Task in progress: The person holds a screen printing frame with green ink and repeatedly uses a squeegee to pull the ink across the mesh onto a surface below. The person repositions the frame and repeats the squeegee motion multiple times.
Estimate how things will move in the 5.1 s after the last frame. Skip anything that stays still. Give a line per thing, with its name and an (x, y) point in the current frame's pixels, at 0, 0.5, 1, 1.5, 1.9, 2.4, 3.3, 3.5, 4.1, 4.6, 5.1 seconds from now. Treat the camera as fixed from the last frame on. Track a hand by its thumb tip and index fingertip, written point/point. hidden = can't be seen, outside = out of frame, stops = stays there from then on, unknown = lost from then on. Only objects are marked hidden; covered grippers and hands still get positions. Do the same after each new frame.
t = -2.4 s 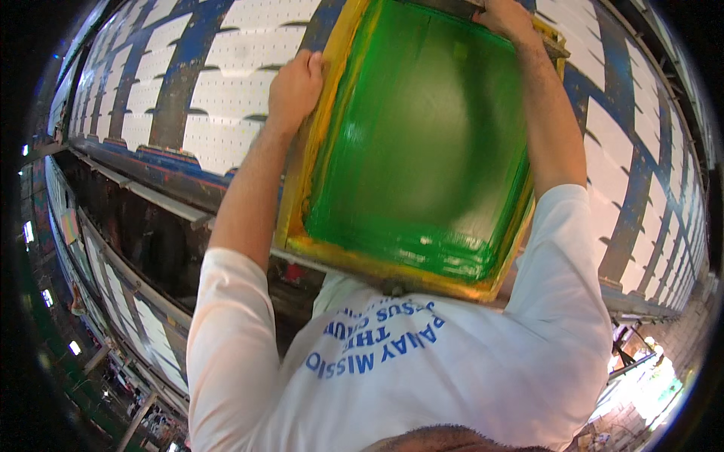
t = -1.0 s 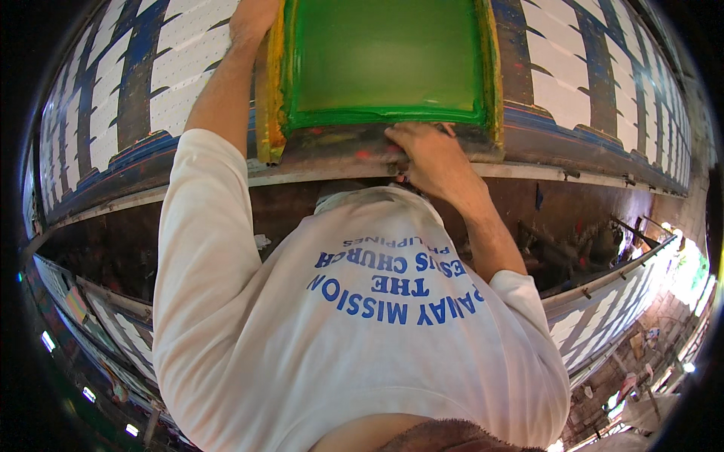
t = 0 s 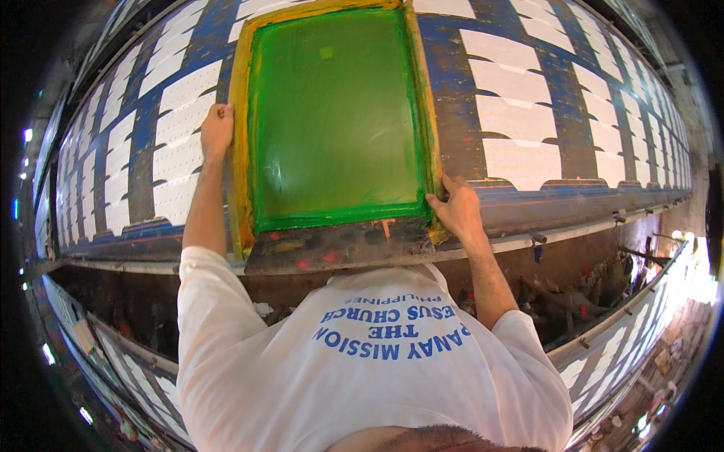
yellow screen printing frame with green mesh: (334, 119) (346, 109) (496, 111) (511, 116) (485, 124) (498, 130) (501, 131) (499, 125) (495, 120) (493, 123) (497, 132)
paint-stained wooden squeegee: (339, 245) (336, 247) (504, 225) (514, 228) (487, 229) (522, 216) (514, 138) (503, 78) (487, 47) (482, 25) (516, 156)
left hand: (230, 104)/(225, 108) (224, 101)/(220, 102) (381, 62)/(364, 63) (407, 74)/(391, 75) (409, 76)/(392, 77) (412, 71)/(401, 65) (421, 81)/(411, 76) (421, 85)/(410, 85) (419, 84)/(412, 83) (416, 85)/(408, 84) (413, 74)/(402, 71)
right hand: (431, 198)/(442, 177) (442, 193)/(455, 166) (564, 185)/(567, 165) (567, 190)/(570, 172) (566, 206)/(568, 185) (543, 222)/(533, 205) (530, 149)/(521, 136) (514, 86)/(509, 79) (493, 51)/(492, 46) (487, 29)/(488, 23) (532, 160)/(521, 150)

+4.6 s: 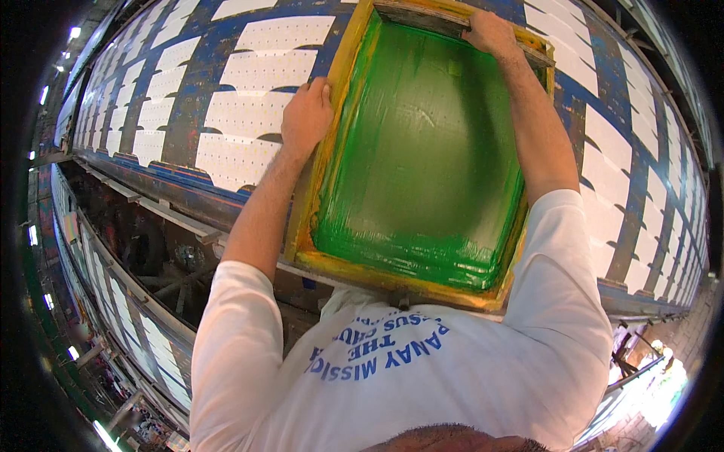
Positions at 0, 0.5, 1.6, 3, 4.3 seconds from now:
yellow screen printing frame with green mesh: (424, 147) (432, 159) (432, 136) (539, 163) (572, 201)
paint-stained wooden squeegee: (464, 27) (432, 195) (387, 249) (489, 286) (565, 311)
left hand: (326, 87)/(326, 84) (335, 74)/(334, 69) (325, 71)/(320, 67) (413, 70)/(399, 65) (538, 136)/(521, 126)
right hand: (468, 33)/(475, 27) (451, 207)/(442, 190) (438, 302)/(445, 275) (576, 266)/(587, 248) (568, 332)/(574, 312)

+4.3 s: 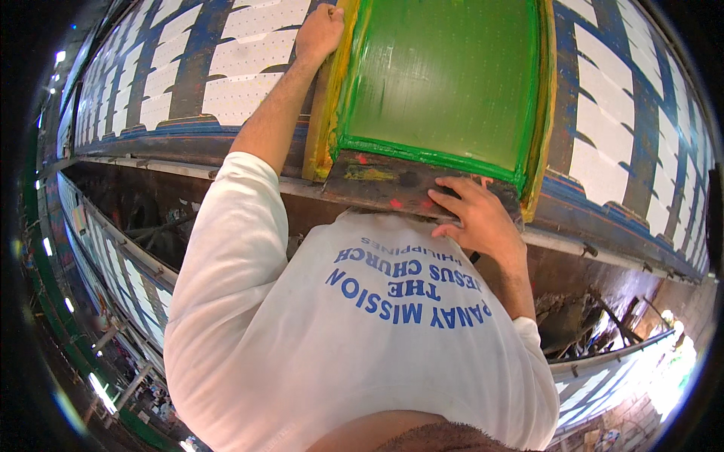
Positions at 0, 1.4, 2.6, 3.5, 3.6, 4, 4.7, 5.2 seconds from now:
yellow screen printing frame with green mesh: (443, 70) (437, 65) (447, 82) (446, 75) (445, 76) (449, 60) (454, 55) (580, 100)
paint-stained wooden squeegee: (421, 190) outside (446, 103) (424, 189) (423, 191) (419, 185) (411, 188) (547, 218)
left hand: (339, 10)/(331, 12) (329, 14)/(332, 18) (337, 7)/(334, 9) (345, 8)/(333, 4) (341, 8)/(329, 5) (332, 11)/(322, 12) (322, 15)/(316, 15) (479, 21)/(461, 14)
right hand: (442, 228)/(438, 192) outside (468, 115)/(458, 100) (436, 208)/(432, 178) (451, 216)/(450, 182) (528, 170)/(542, 157) (530, 172)/(541, 156) (616, 201)/(623, 185)

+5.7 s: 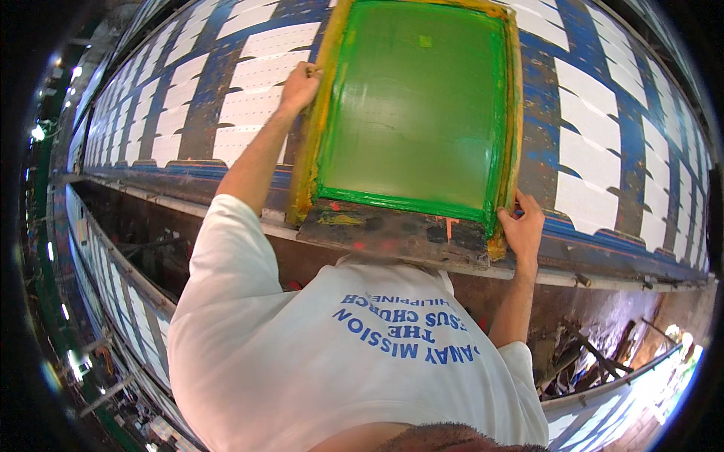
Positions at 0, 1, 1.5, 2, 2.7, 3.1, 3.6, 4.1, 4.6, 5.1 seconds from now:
yellow screen printing frame with green mesh: (416, 102) (419, 103) (409, 107) (409, 116) (409, 133) (419, 130) (421, 128) (423, 121) (420, 107) (487, 108)
paint-stained wooden squeegee: (394, 235) (403, 223) (426, 79) (423, 5) (432, 40) (414, 173) (409, 208) (409, 224) (402, 234) (463, 240)
left hand: (321, 70)/(313, 70) (323, 63)/(325, 66) (321, 68)/(323, 72) (314, 73)/(314, 80) (311, 68)/(311, 75) (314, 63)/(316, 70) (319, 56)/(321, 62) (322, 58)/(319, 60) (325, 68)/(317, 66) (364, 45)/(354, 44)
right hand: (503, 210)/(511, 186) (424, 242)/(415, 213) (441, 87)/(438, 78) (431, 6)/(439, 5) (431, 40)/(441, 36) (442, 187)/(429, 169) (431, 220)/(424, 205) (434, 230)/(443, 203) (504, 207)/(516, 195) (566, 213)/(574, 197)

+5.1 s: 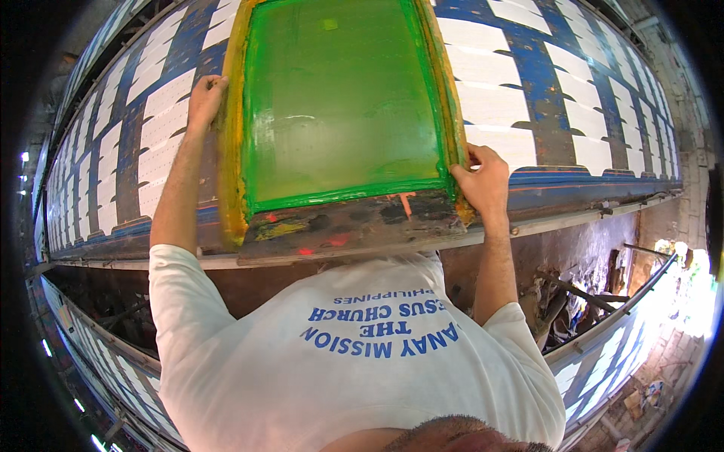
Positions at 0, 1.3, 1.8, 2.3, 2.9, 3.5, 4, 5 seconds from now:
yellow screen printing frame with green mesh: (337, 93) (470, 99) (463, 105) (432, 103) (467, 106) (464, 110) (458, 108) (466, 126)
paint-stained wooden squeegee: (353, 227) (473, 214) (459, 210) (492, 213) (495, 210) (461, 43) (450, 4) (493, 204)
left hand: (226, 78)/(221, 79) (348, 67)/(329, 64) (337, 71)/(320, 67) (351, 69)/(330, 68) (374, 65)/(360, 67) (371, 68)/(361, 74) (370, 72)/(359, 78) (373, 63)/(362, 70)
right hand: (458, 165)/(464, 146) (542, 172)/(543, 162) (534, 172)/(538, 158) (501, 229)/(496, 206) (502, 218)/(494, 194) (466, 51)/(465, 44) (457, 3)/outside (505, 209)/(492, 192)

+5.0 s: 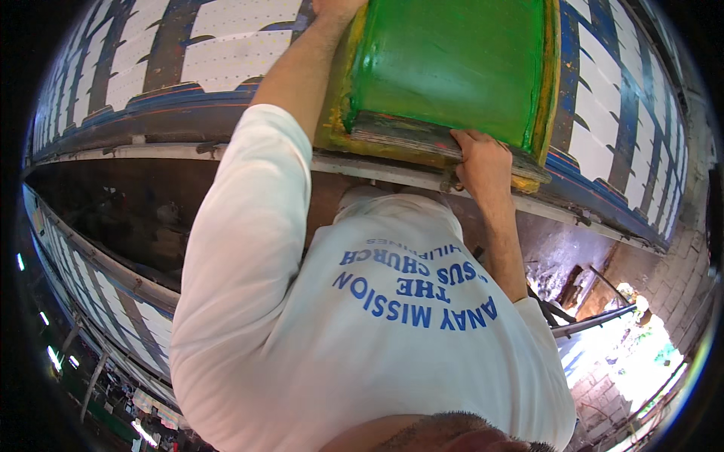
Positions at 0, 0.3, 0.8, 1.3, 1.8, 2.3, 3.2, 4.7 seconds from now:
yellow screen printing frame with green mesh: (450, 56) (447, 44) (451, 30) (457, 39) (461, 37) (532, 51) (590, 110) (582, 108)
paint-stained wooden squeegee: (450, 145) (457, 130) (439, 156) (438, 159) (440, 164) (507, 177) (566, 201) (592, 53)
left hand: outside outside outside outside outside outside (533, 34)/(515, 25) (547, 43)/(530, 39)
right hand: (463, 155)/(453, 131) (477, 143)/(463, 122) (475, 174)/(473, 143) (525, 135)/(532, 120) (532, 137)/(537, 123) (583, 149)/(588, 140) (606, 182)/(610, 172) (597, 64)/(596, 55)

